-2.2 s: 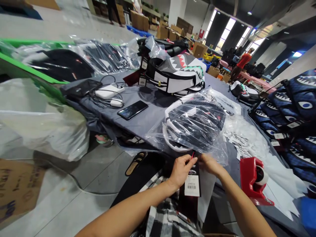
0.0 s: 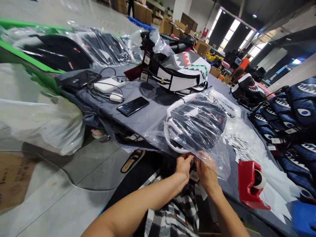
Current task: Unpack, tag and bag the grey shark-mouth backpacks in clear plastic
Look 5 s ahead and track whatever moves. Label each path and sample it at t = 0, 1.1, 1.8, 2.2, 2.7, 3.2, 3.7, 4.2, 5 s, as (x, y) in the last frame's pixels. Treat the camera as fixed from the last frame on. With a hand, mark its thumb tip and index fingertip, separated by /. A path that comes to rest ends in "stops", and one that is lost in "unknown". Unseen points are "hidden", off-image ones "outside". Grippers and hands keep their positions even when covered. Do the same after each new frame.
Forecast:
small white tissue wrap: (200, 179) (194, 167) (203, 183) (204, 179) (204, 176) (202, 176) (204, 177) (201, 178) (200, 174)
strip of clear tape: hidden hidden hidden hidden hidden (259, 195) (242, 205) (198, 156) (198, 156)
left hand: (196, 155)/(194, 153) (196, 153)/(195, 160) (200, 155)/(200, 154) (201, 156)/(197, 155) (201, 156)/(197, 156) (201, 156)/(198, 156) (203, 157)/(198, 156) (204, 157)/(199, 155) (198, 155)/(197, 152)
right hand: (199, 157)/(195, 155) (194, 158)/(193, 160) (197, 152)/(199, 158) (228, 141)/(216, 138) (257, 184)/(257, 181) (263, 196)/(261, 203) (248, 198)/(248, 211) (200, 156)/(201, 161) (201, 157)/(198, 156)

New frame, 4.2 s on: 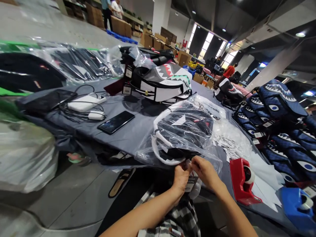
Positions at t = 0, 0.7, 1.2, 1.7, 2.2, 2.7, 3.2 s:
small white tissue wrap: (196, 186) (194, 181) (194, 183) (191, 181) (193, 179) (200, 187) (195, 188)
black and dark red hang tags: (191, 184) (189, 182) (188, 185) (190, 198) (193, 200) (197, 202) (193, 197)
left hand: (196, 163)/(192, 161) (190, 162)/(189, 159) (189, 162)/(186, 160) (192, 191)/(193, 191) (190, 190)/(189, 187) (196, 196)/(194, 194) (195, 196)/(186, 202)

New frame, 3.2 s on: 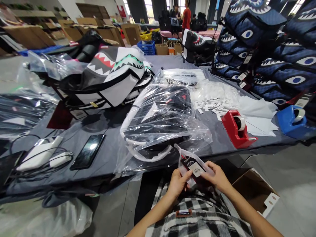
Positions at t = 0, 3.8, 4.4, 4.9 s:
black backpack with white-wrapped straps: (158, 120) (171, 118) stops
large clear plastic bag: (159, 127) (170, 134) (177, 129) (173, 132)
right hand: (200, 171)/(203, 173) (236, 170)/(244, 179) (216, 150)/(219, 155) (217, 146)/(221, 151)

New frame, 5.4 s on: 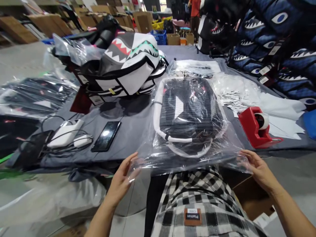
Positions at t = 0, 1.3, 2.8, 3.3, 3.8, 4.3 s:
black backpack with white-wrapped straps: (188, 112) (191, 111) (190, 110) (194, 109) stops
left hand: (140, 167)/(136, 155) (193, 163)/(190, 156) (197, 144)/(200, 126) (206, 182)/(213, 176) (195, 154)/(197, 156) (196, 137)/(198, 135)
right hand: (241, 161)/(240, 153) (248, 135)/(242, 137) (241, 163)/(247, 153) (233, 160)/(242, 150) (234, 165)/(246, 157) (222, 164)/(219, 172)

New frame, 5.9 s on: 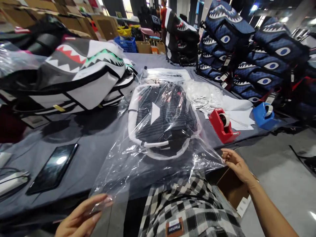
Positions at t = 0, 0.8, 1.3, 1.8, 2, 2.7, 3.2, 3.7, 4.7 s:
black backpack with white-wrapped straps: (164, 117) (164, 117) (164, 117) (164, 117) (164, 117) (164, 117) (169, 122) stops
large clear plastic bag: (162, 133) (163, 133) (166, 132) (171, 129) (167, 129) (168, 128) (169, 130) stops
left hand: (99, 210)/(99, 198) (97, 187)/(98, 184) (120, 185)/(101, 167) (106, 186)/(110, 181) (99, 191)/(109, 184) (138, 165)/(133, 157) (169, 167)/(167, 171) (88, 211)/(88, 191) (144, 173)/(147, 167)
right hand: (225, 159)/(220, 150) (213, 156)/(207, 159) (218, 154)/(224, 158) (221, 148)/(220, 145) (222, 145)/(219, 146) (217, 134)/(213, 140) (219, 134)/(214, 141) (219, 135)/(215, 141) (215, 131)/(213, 138)

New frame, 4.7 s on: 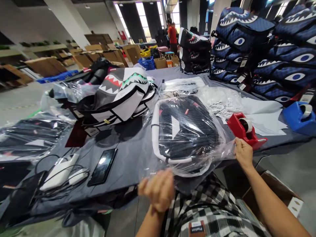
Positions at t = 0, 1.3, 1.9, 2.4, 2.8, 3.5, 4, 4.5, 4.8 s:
black backpack with white-wrapped straps: (186, 132) (188, 128) (190, 126) (186, 127) stops
large clear plastic bag: (187, 138) (189, 134) (191, 132) (187, 132) (187, 130) (187, 130) stops
left hand: (170, 176)/(172, 171) (186, 153)/(186, 159) (184, 150)/(181, 159) (183, 149)/(181, 158) (183, 147)/(178, 158) (183, 148)/(179, 159) (188, 146)/(189, 145) (197, 146)/(195, 152) (198, 146)/(196, 153)
right hand: (236, 137)/(234, 145) (240, 140)/(236, 146) (242, 139)/(239, 145) (244, 140)/(244, 145) (227, 146)/(226, 145) (210, 148)/(212, 150) (204, 143)/(212, 145) (203, 142)/(211, 145) (233, 134)/(235, 130)

